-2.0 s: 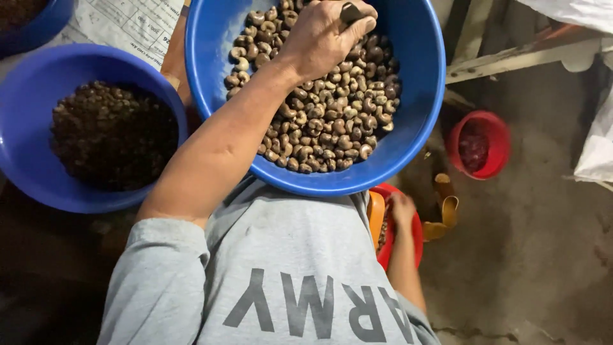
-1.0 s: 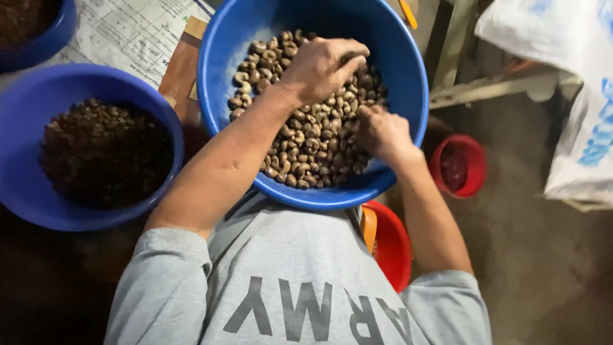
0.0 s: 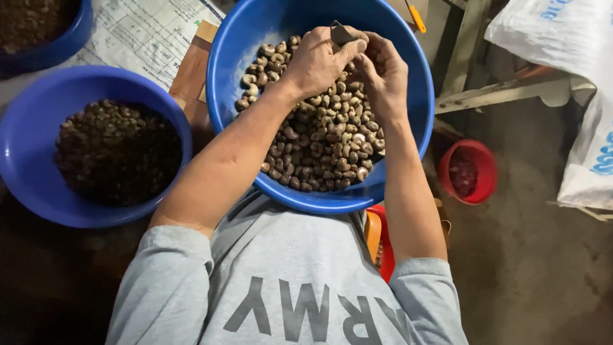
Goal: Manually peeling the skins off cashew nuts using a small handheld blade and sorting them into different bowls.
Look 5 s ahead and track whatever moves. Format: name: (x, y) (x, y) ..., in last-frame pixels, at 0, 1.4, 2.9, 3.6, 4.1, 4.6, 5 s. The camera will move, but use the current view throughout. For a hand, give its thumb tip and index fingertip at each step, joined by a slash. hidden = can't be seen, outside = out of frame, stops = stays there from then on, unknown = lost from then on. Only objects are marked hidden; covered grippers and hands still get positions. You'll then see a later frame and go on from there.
right hand: (356, 56)/(361, 37) (360, 61)/(368, 37) (366, 58)/(368, 39) (365, 59)/(367, 38) (366, 56)/(365, 39) (363, 57)/(364, 40) (379, 61)/(386, 52)

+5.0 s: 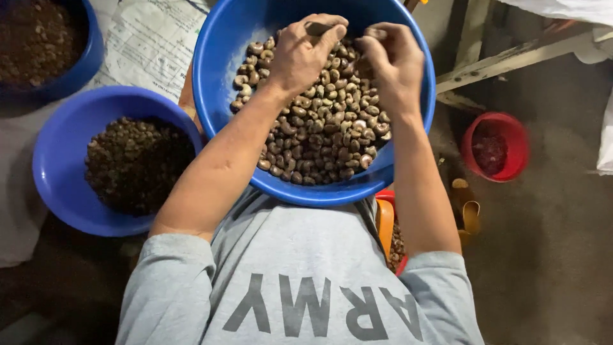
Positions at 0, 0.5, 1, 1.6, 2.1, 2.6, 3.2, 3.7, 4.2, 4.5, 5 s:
small metal peeling blade: (317, 29) (327, 34) (331, 36) (328, 37) (314, 28) (310, 30) (314, 31) (311, 32) (308, 30) stops
left hand: (340, 31)/(346, 23) (345, 38)/(343, 41) (349, 44)/(352, 45) (347, 47)/(351, 45) (340, 30)/(345, 22) (341, 38)/(344, 32) (347, 39)/(350, 29) (344, 40)/(350, 29) (343, 39)/(347, 30) stops
right hand: (366, 44)/(372, 34) (404, 184)/(408, 182) (406, 191)/(413, 193) (377, 129)/(374, 116) (346, 51)/(348, 31) (335, 48)/(342, 33) (339, 47)/(352, 37) (337, 48)/(352, 39) (334, 52)/(352, 45) (331, 50)/(347, 47) (336, 47)/(344, 40)

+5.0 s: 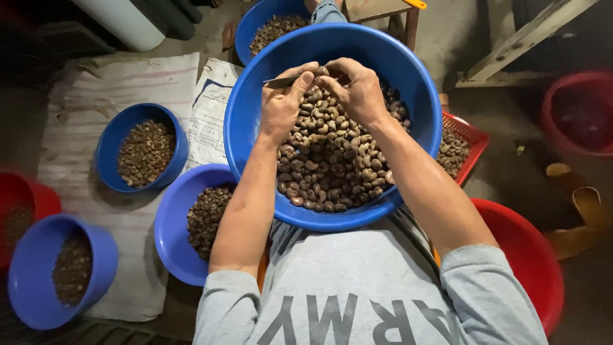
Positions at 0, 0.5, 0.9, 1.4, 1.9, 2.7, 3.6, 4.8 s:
small metal peeling blade: (281, 82) (282, 83) (276, 82) (275, 82) (274, 81) (279, 81) hidden (292, 72)
left hand: (310, 77)/(314, 66) (310, 77)/(313, 67) (306, 75)/(313, 66) (307, 75)/(313, 66) (305, 74)/(312, 65) (308, 75)/(314, 66) (299, 81)/(311, 83) (315, 71)/(318, 62)
right hand: (319, 81)/(324, 73) (315, 85)/(316, 67) (319, 80)/(319, 64) (321, 79)/(324, 62) (321, 83)/(317, 61) (319, 82)/(323, 65) (471, 106)/(487, 94) (391, 133)/(383, 114)

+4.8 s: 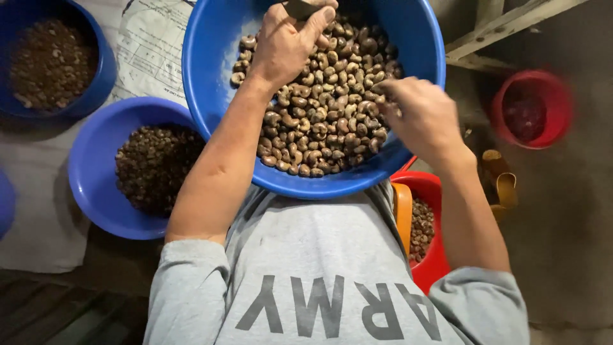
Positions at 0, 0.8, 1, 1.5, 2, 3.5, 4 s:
small metal peeling blade: (301, 8) (309, 17) (296, 19) (255, 9) (262, 3) (263, 11) (261, 10)
brown cashew nut: hidden hidden hidden (302, 7) (305, 9) (310, 11) (316, 7)
left hand: (332, 14)/(335, 3) (331, 27)/(336, 17) (320, 23)/(325, 14) (288, 2)/outside (302, 2)/outside outside outside
right hand: (391, 108)/(389, 85) (360, 112)/(359, 99) (329, 81)/(325, 69) (305, 10)/(307, 2) (301, 19)/outside (301, 28)/outside (307, 19)/outside

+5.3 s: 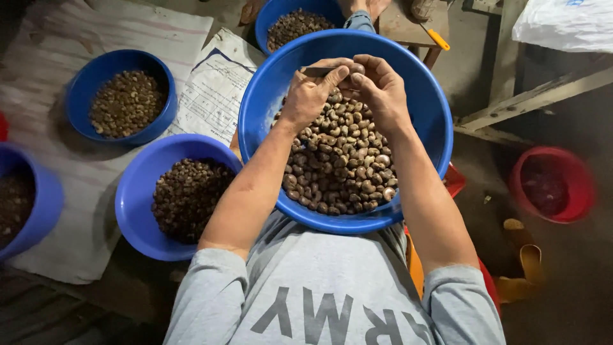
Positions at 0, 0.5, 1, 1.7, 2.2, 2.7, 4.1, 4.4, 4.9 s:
small metal peeling blade: (317, 71) (318, 67) hidden hidden (344, 80) (331, 72) (329, 74) (329, 75) (324, 78)
brown cashew nut: (355, 69) (359, 68) (502, 128) hidden hidden hidden hidden hidden hidden
left hand: (346, 72)/(352, 62) (346, 68)/(349, 61) (343, 81)/(347, 75) (351, 80)/(350, 87) (355, 88)/(357, 88) (348, 76)/(354, 72) (356, 80)/(362, 78) stops
right hand: (356, 77)/(356, 59) (358, 76)/(360, 64) (494, 136)/(506, 127) (450, 212)/(462, 204) (381, 164)/(384, 150) (358, 111)/(358, 105) (358, 90)/(358, 72) stops

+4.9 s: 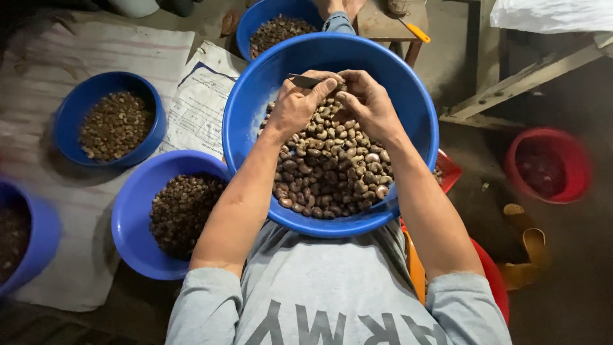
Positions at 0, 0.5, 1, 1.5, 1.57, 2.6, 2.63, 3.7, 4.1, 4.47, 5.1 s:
small metal peeling blade: (306, 81) (305, 81) (308, 82) (307, 83) (305, 81) (299, 81) (299, 81) (269, 97) (274, 147) (260, 147) (262, 145)
left hand: (335, 79)/(339, 77) (331, 81)/(337, 77) (335, 85)/(339, 77) (336, 85)/(341, 77) (334, 82)/(339, 73) (330, 83)/(335, 76) (329, 83)/(335, 76) (306, 94)/(311, 90) (297, 148)/(302, 135) (290, 143)/(290, 130) (289, 134)/(294, 130)
right hand: (340, 92)/(339, 74) (340, 92)/(338, 76) (338, 94)/(339, 78) (340, 95)/(343, 79) (339, 94)/(342, 78) (335, 94)/(344, 77) (336, 94)/(344, 77) (435, 219)/(443, 221) (440, 253)/(448, 257) (493, 151)/(502, 136) (333, 160)/(338, 149)

